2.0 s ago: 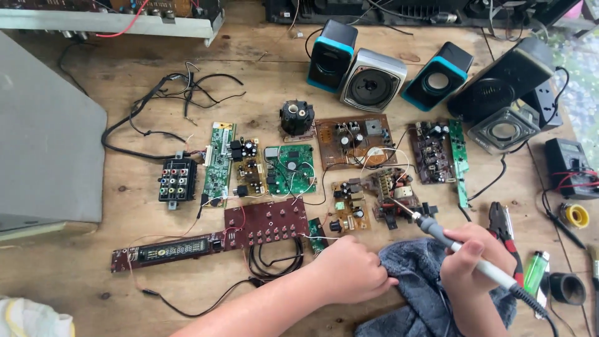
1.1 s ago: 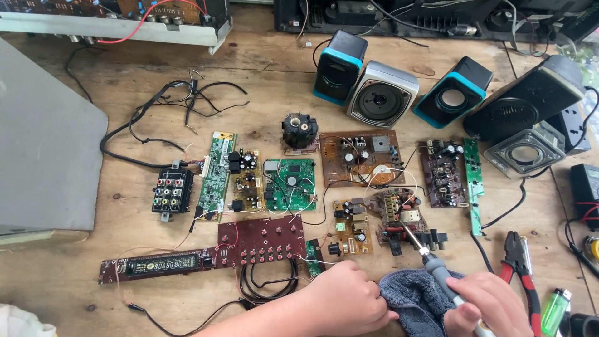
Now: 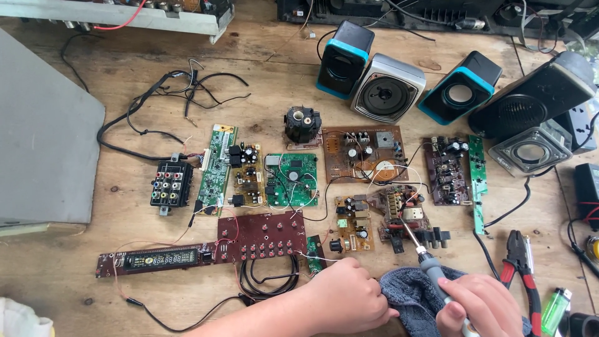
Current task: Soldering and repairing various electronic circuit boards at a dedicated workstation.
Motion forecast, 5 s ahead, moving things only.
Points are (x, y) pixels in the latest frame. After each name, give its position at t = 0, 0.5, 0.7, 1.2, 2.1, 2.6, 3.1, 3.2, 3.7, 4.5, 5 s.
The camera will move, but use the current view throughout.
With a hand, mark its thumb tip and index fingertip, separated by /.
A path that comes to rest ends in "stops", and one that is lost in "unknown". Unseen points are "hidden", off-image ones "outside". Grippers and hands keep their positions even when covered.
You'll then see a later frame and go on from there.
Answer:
grey and white soldering iron: (444, 294) (444, 291) (444, 292) (444, 290) (446, 291) (443, 291) (413, 262) stops
right hand: (453, 295)/(441, 283) (453, 293)/(441, 282) (453, 293)/(441, 282) (453, 293)/(441, 283) (453, 294)/(443, 282) (463, 295)/(448, 281) (404, 268)/(408, 254) (404, 266)/(407, 252) (411, 271)/(412, 257) (409, 274)/(411, 258) (406, 272)/(409, 258)

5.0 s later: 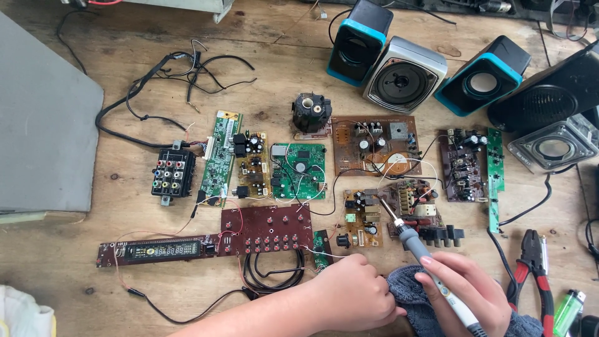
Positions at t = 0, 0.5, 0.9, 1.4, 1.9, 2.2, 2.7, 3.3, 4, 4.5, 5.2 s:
grey and white soldering iron: (427, 260) (428, 260) (427, 259) (450, 274) (458, 290) (453, 285) (449, 280) (449, 280) (448, 279) (446, 278) (461, 286)
right hand: (419, 273)/(424, 259) (420, 273)/(425, 259) (419, 272)/(423, 257) (453, 288)/(457, 274) (490, 308)/(479, 290) (480, 300)/(472, 285) (468, 289)/(462, 277) (468, 292)/(463, 278) (464, 292)/(461, 276) (462, 291)/(457, 274) (487, 316)/(485, 290)

